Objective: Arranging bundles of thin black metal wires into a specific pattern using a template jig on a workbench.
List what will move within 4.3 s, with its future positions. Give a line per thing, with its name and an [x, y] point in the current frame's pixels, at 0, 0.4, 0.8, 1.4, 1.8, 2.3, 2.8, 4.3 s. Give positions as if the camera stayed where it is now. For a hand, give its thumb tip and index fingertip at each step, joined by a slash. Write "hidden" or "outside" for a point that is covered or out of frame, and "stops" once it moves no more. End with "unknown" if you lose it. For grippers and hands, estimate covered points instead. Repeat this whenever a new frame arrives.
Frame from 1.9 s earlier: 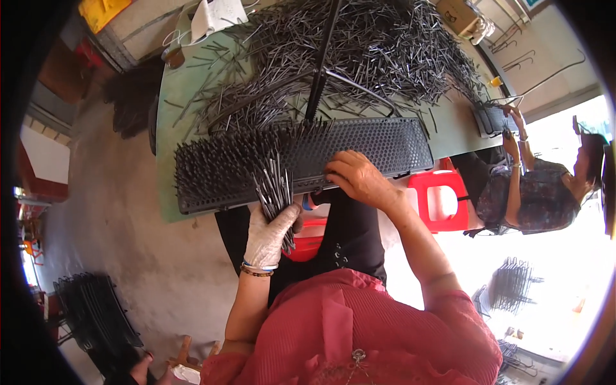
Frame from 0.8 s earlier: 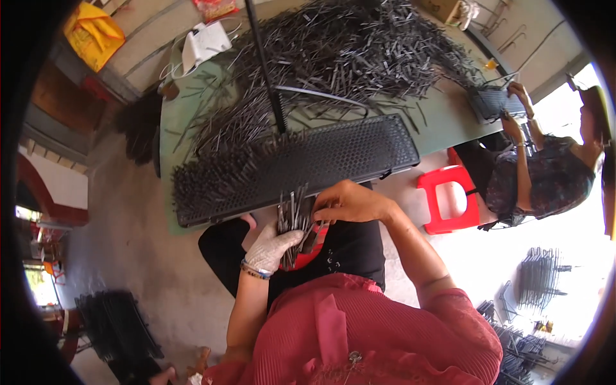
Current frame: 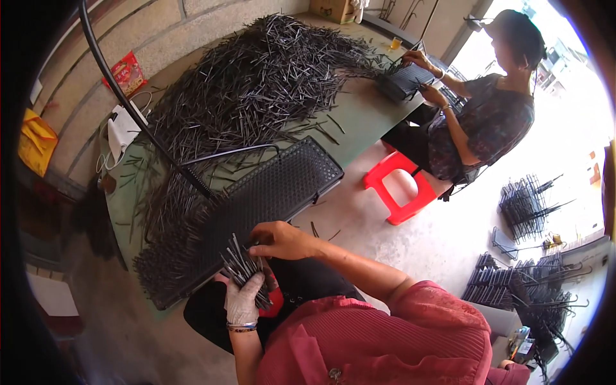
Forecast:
left hand: [260, 274]/[262, 267] [257, 266]/[253, 258] [253, 265]/[250, 258] [243, 266]/[245, 259] stops
right hand: [253, 253]/[256, 248] [259, 240]/[260, 236] [306, 136]/[303, 131] [213, 199]/[210, 190] [216, 199]/[213, 191] [211, 208]/[200, 200] [213, 203]/[203, 195] [218, 189]/[218, 182]

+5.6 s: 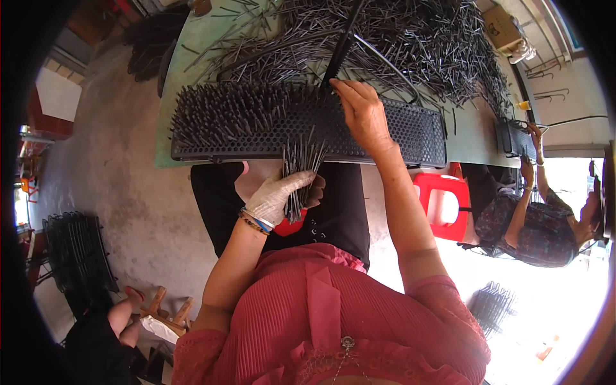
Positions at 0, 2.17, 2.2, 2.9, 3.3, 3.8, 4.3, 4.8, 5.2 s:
right hand: [343, 94]/[336, 80] [320, 136]/[321, 137] [321, 136]/[322, 137] [330, 87]/[333, 77] [323, 92]/[325, 80] [317, 97]/[315, 86] [325, 93]/[327, 84] [323, 108]/[332, 101] [333, 126]/[327, 128]

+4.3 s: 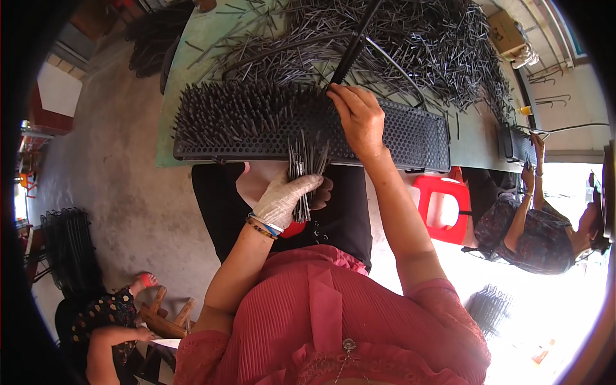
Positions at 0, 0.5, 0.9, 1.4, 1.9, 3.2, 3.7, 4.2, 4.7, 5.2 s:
right hand: [332, 96]/[335, 86] [331, 111]/[339, 104] [340, 130]/[333, 131] [354, 95]/[358, 89] [332, 130]/[338, 123] [318, 102]/[320, 83] [321, 103]/[317, 91] [327, 134]/[329, 134] [350, 93]/[352, 86] [334, 91]/[339, 78]

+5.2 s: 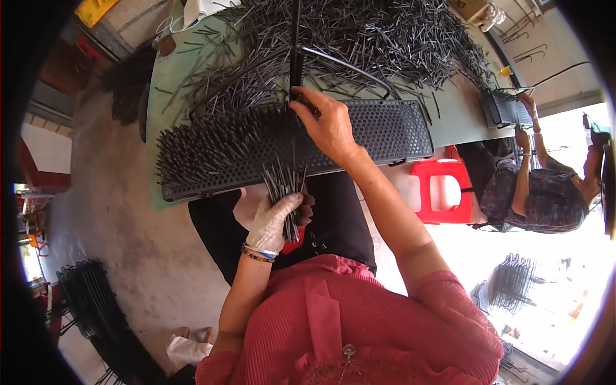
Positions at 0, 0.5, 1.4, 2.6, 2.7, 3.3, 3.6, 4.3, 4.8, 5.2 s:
left hand: [298, 195]/[301, 189] [299, 199]/[303, 195] [298, 193]/[301, 187] [290, 188]/[296, 180] [288, 188]/[294, 182] [292, 193]/[294, 184] [290, 193]/[293, 186] [290, 195]/[294, 187] [289, 194]/[294, 188] [285, 185]/[293, 181]
right hand: [294, 107]/[297, 93] [293, 112]/[292, 94] [316, 105]/[321, 90] [297, 153]/[295, 153] [302, 135]/[301, 134] [280, 110]/[282, 100] [274, 117]/[275, 107] [268, 128]/[265, 116] [270, 126]/[261, 115] [291, 169]/[293, 167]

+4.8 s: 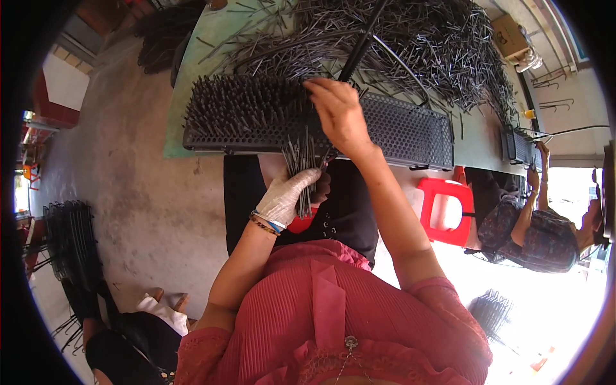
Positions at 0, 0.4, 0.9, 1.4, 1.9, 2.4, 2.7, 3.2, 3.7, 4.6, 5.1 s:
right hand: [315, 98]/[309, 85] [323, 146]/[323, 145] [338, 89]/[340, 82] [331, 92]/[333, 83] [323, 103]/[321, 93] [318, 140]/[320, 138] [338, 114]/[335, 114] [316, 88]/[321, 80] [311, 93]/[315, 83] [310, 99]/[306, 86] [308, 106]/[304, 93]

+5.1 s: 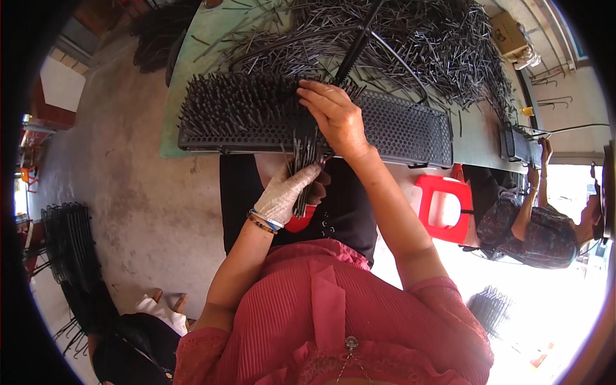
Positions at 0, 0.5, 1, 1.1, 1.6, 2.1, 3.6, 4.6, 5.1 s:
right hand: [306, 103]/[302, 90] [314, 119]/[322, 113] [350, 89]/[357, 77] [341, 88]/[348, 75] [332, 96]/[335, 84] [320, 124]/[324, 119] [304, 94]/[307, 85] [294, 106]/[293, 97] [314, 134]/[316, 134]

